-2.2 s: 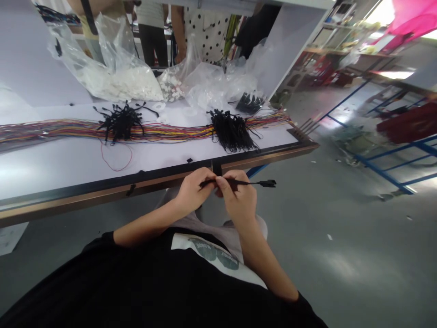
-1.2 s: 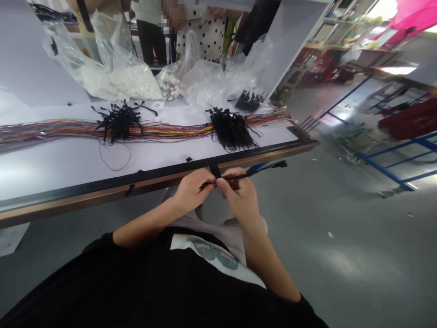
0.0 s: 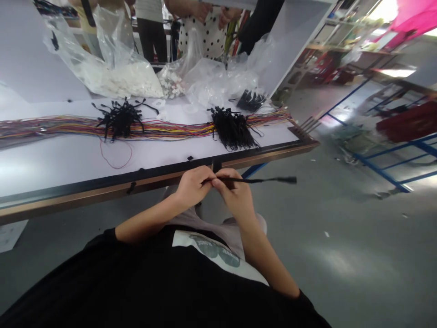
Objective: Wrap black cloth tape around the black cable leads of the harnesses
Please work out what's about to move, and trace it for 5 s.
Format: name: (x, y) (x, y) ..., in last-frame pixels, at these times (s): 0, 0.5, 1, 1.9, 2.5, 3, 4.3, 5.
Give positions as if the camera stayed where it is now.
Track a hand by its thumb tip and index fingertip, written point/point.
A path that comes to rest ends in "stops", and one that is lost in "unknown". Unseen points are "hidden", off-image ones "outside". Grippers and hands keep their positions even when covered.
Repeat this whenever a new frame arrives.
black cloth tape roll: (216, 168) (213, 162) (206, 166) (210, 180) (190, 167) (172, 159) (183, 161) (187, 146)
black cable lead with connector: (249, 180) (255, 191) (249, 187) (243, 174) (212, 155) (176, 136) (176, 151) (181, 144)
left hand: (212, 180)/(212, 184) (213, 183)/(212, 181) (216, 180)/(213, 174) (212, 183)/(210, 177) (190, 163)/(189, 163) (162, 153)/(166, 155) (173, 171)/(170, 176) (173, 168)/(167, 176)
right hand: (216, 177)/(218, 180) (221, 176)/(222, 181) (215, 178)/(219, 184) (214, 177)/(218, 182) (191, 156)/(195, 165) (170, 158)/(170, 151) (178, 166)/(181, 168) (183, 141)/(179, 136)

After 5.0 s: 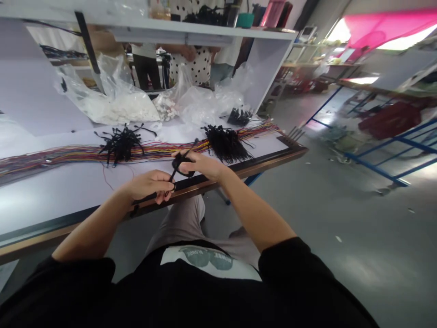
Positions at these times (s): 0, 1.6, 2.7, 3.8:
black cloth tape roll: (184, 165) (213, 151) (207, 173) (207, 192)
black cable lead with connector: (179, 165) (120, 145) hidden hidden
left hand: (173, 188)/(168, 196) (121, 150)/(124, 154) (197, 185)/(195, 188) (199, 194)/(203, 190)
right hand: (181, 161)/(176, 157) (204, 153)/(207, 161) (205, 171)/(204, 165) (208, 193)/(209, 185)

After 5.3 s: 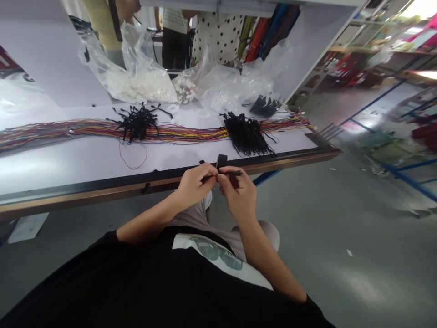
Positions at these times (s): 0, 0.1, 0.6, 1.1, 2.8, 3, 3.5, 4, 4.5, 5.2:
black cloth tape roll: (222, 163) (218, 159) (209, 188) (215, 166) (216, 163) (210, 168) (209, 193) (218, 166) (207, 175) (220, 165)
black cable lead with connector: (213, 176) (215, 176) (225, 177) (216, 176) (231, 180) (232, 184) (233, 181) (241, 183) (243, 178) (254, 181)
left hand: (213, 178)/(215, 179) (216, 178)/(215, 174) (215, 211)/(218, 177) (216, 177)/(216, 178) (211, 171)/(214, 164) (206, 176)/(218, 167) (213, 223)/(220, 185) (220, 179)/(220, 176) (219, 199)/(215, 177) (220, 177)/(218, 165)
right hand: (221, 173)/(219, 171) (224, 171)/(222, 170) (226, 171)/(226, 175) (221, 173)/(223, 174) (227, 178)/(229, 184) (224, 181)/(226, 187) (232, 174)/(235, 182) (225, 175)/(227, 181) (229, 171)/(232, 180) (231, 174)/(231, 181)

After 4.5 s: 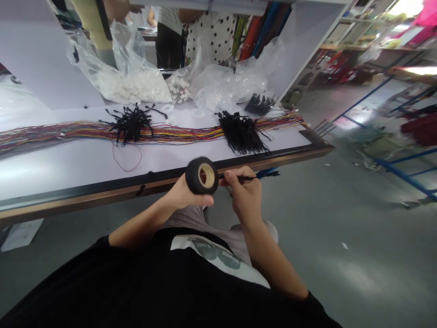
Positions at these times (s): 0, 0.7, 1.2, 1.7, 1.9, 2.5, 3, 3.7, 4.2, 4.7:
black cloth tape roll: (202, 176) (215, 165) (216, 165) (228, 196) (218, 191) (213, 166) (224, 194) (212, 168) (222, 204) (219, 191)
black cable lead with connector: (239, 178) (249, 181) (252, 183) (262, 184) (258, 195) (253, 197) (268, 195) (269, 199) (264, 184) (261, 194)
left hand: (214, 200)/(211, 177) (215, 177)/(213, 165) (227, 166)/(221, 175) (224, 216)/(226, 186) (225, 189)/(220, 183) (225, 178)/(221, 177) (224, 213)/(225, 190) (223, 180)/(218, 177) (229, 214)/(228, 191) (215, 182)/(217, 185)
right hand: (225, 171)/(228, 180) (226, 174)/(227, 181) (228, 176)/(230, 183) (234, 175)/(236, 184) (231, 181)/(233, 189) (223, 182)/(225, 189) (231, 181)/(234, 189) (225, 182)/(228, 188) (226, 179)/(230, 187) (220, 184)/(221, 181)

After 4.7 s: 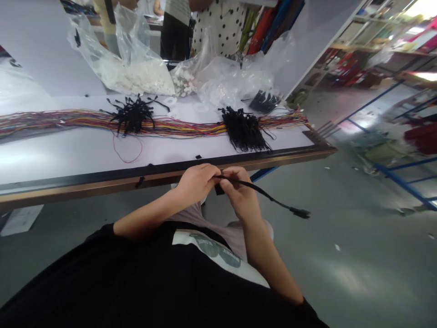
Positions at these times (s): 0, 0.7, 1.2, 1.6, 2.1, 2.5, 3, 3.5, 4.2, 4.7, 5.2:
black cloth tape roll: (219, 186) (220, 180) (215, 187) (240, 183) (231, 175) (233, 175) (238, 193) (241, 197) (240, 196) (234, 162) (229, 172)
black cable lead with connector: (261, 190) (208, 167) (205, 177) (211, 181) (213, 178) (130, 117) hidden hidden hidden hidden hidden
black cable lead with connector: hidden hidden hidden hidden hidden hidden hidden (234, 126) (199, 113) (204, 170) (201, 186)
left hand: (215, 177)/(217, 180) (210, 190)/(208, 190) (207, 197)/(201, 202) (214, 211)/(206, 214) (209, 184)/(202, 190) (139, 128)/(133, 132) (236, 134)/(228, 136) (233, 134)/(228, 133) (204, 116)/(201, 114) (206, 176)/(206, 171) (216, 178)/(216, 177)
right hand: (220, 179)/(222, 176) (214, 186)/(211, 181) (211, 194)/(206, 188) (231, 174)/(226, 171) (218, 166)/(221, 175) (239, 161)/(234, 161) (242, 182)/(236, 184) (244, 187)/(239, 189) (240, 186)/(235, 188) (239, 151)/(233, 154) (227, 162)/(223, 164)

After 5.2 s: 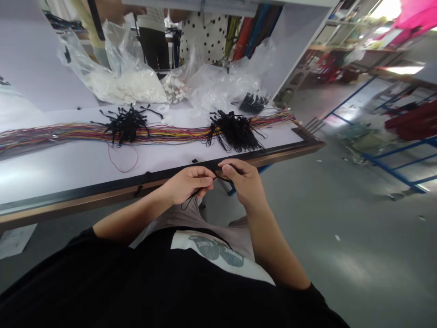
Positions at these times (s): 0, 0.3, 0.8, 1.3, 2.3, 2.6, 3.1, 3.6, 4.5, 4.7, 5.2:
black cloth tape roll: (225, 174) (226, 171) (223, 178) (223, 181) (231, 185) (229, 183) (215, 169) (225, 181) (206, 180) (218, 194) (212, 167)
black cable lead with connector: (199, 190) (203, 177) (203, 176) (204, 175) (213, 180) (212, 178) (215, 191) (220, 181) (224, 182) stops
left hand: (213, 180)/(213, 179) (211, 174)/(209, 174) (212, 174)/(214, 172) (212, 177)/(211, 180) (215, 183)/(219, 179) (219, 178)/(219, 181) (226, 188)/(216, 187) (221, 188)/(218, 182) (220, 201)/(218, 184) (220, 210)/(219, 191) (219, 182)/(212, 176)
right hand: (222, 164)/(218, 166) (230, 167)/(222, 159) (220, 184)/(223, 175) (219, 186)/(217, 174) (221, 179)/(216, 181) (221, 179)/(219, 176) (224, 182)/(211, 173) (228, 179)/(223, 176) (226, 177)/(227, 182) (225, 182)/(227, 185) (223, 180)/(226, 183)

